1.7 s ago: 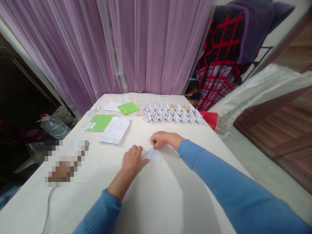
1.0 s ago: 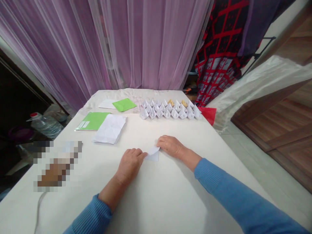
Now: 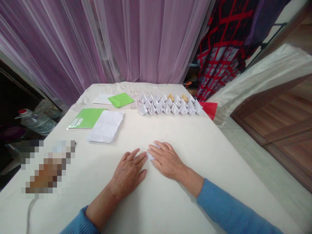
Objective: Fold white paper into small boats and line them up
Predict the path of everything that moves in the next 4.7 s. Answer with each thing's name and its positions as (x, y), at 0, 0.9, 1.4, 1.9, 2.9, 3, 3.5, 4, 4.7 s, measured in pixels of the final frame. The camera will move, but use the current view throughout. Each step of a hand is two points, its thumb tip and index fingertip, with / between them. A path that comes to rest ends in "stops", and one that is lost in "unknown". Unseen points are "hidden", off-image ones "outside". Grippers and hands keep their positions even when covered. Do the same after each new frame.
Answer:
small folded white paper: (152, 154) (152, 153) (152, 153) (156, 127) (153, 142) (153, 142) (153, 142) (153, 146) (159, 149)
left hand: (145, 169)/(148, 158) (140, 172)/(144, 163) (139, 170)/(143, 161) (136, 150)/(136, 147) (140, 162)/(145, 157) (141, 163)/(146, 158) (142, 164)/(146, 160) (145, 162)/(145, 163) (144, 146)/(145, 148)
right hand: (153, 160)/(147, 151) (157, 148)/(156, 144) (161, 147)/(158, 145) (157, 135)/(152, 133) (148, 154)/(147, 156) (148, 154)/(147, 155) (147, 153)/(148, 153) (157, 139)/(150, 136) (174, 150)/(164, 147)

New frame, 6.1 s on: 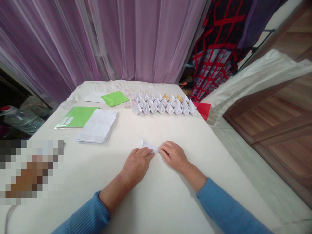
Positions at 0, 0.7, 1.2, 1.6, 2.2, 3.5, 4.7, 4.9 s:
small folded white paper: (149, 147) (150, 147) (150, 147) (149, 147) (149, 148) (134, 169) (130, 155) (131, 148)
left hand: (149, 159)/(155, 155) (151, 160)/(157, 156) (151, 161)/(157, 155) (138, 144)/(139, 137) (140, 144)/(142, 141) (133, 155)/(131, 148) (132, 150)/(132, 142) (133, 143)/(132, 135)
right hand: (160, 150)/(159, 153) (160, 149)/(160, 151) (162, 147)/(161, 148) (161, 147)/(160, 149) (159, 151)/(159, 149) (137, 168)/(139, 173) (131, 155)/(131, 158) (132, 147)/(133, 150)

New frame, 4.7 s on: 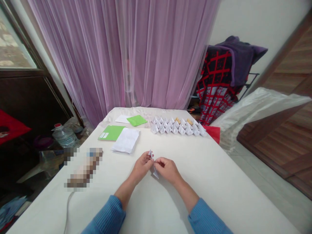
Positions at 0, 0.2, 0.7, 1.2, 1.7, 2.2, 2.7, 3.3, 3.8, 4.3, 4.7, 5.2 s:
small folded white paper: (153, 164) (153, 159) (153, 159) (154, 158) (154, 156) stops
left hand: (155, 160)/(153, 154) (156, 154)/(153, 148) (155, 153)/(153, 149) (155, 154)/(154, 150) (152, 158)/(154, 149) (151, 158)/(153, 150) (146, 157)/(152, 152) (145, 159)/(151, 157) (148, 159)/(150, 159) (151, 161)/(150, 157) (153, 162)/(150, 156) (155, 164)/(154, 164)
right hand: (154, 163)/(154, 167) (155, 157)/(155, 161) (153, 157)/(153, 158) (155, 157)/(154, 158) (158, 153)/(157, 158) (157, 155)/(156, 152) (161, 156)/(154, 151) (161, 159)/(154, 157) (158, 158)/(156, 159) stops

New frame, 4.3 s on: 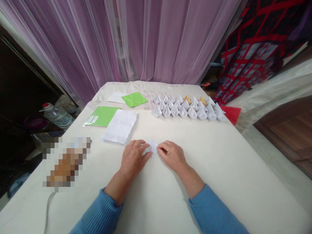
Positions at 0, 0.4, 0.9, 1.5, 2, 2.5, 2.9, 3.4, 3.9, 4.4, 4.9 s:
left hand: (150, 152)/(149, 146) (152, 153)/(150, 146) (155, 156)/(154, 156) (157, 169)/(156, 155) (159, 170)/(158, 153) (158, 169)/(157, 154) (154, 171)/(156, 154) stops
right hand: (160, 148)/(158, 150) (160, 148)/(158, 150) (160, 148)/(158, 149) (152, 150)/(147, 144) (154, 145)/(150, 138) (163, 155)/(159, 145) (157, 156)/(152, 146) (161, 155)/(158, 145) (155, 150)/(152, 141) (150, 152)/(145, 143) (153, 151)/(150, 140)

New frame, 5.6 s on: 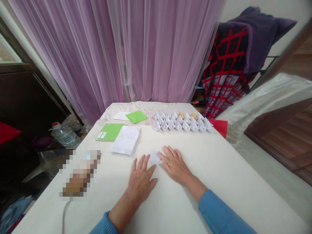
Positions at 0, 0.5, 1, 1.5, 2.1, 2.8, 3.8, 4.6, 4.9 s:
small folded white paper: (154, 157) (154, 156) (153, 158) (152, 158) (156, 159) (160, 162) (159, 163) (161, 166) (161, 166)
left hand: (157, 178)/(156, 166) (160, 176)/(158, 161) (155, 181)/(155, 166) (150, 175)/(152, 164) (150, 163)/(150, 156) (159, 167)/(161, 160) (152, 161)/(152, 162) (155, 165)/(155, 168) (155, 165)/(154, 167)
right hand: (161, 163)/(158, 153) (161, 166)/(157, 157) (161, 166)/(157, 157) (161, 166)/(158, 157) (163, 165)/(161, 157) (164, 167)/(160, 161) (166, 159)/(165, 161) (166, 164)/(165, 166) (167, 163)/(166, 167)

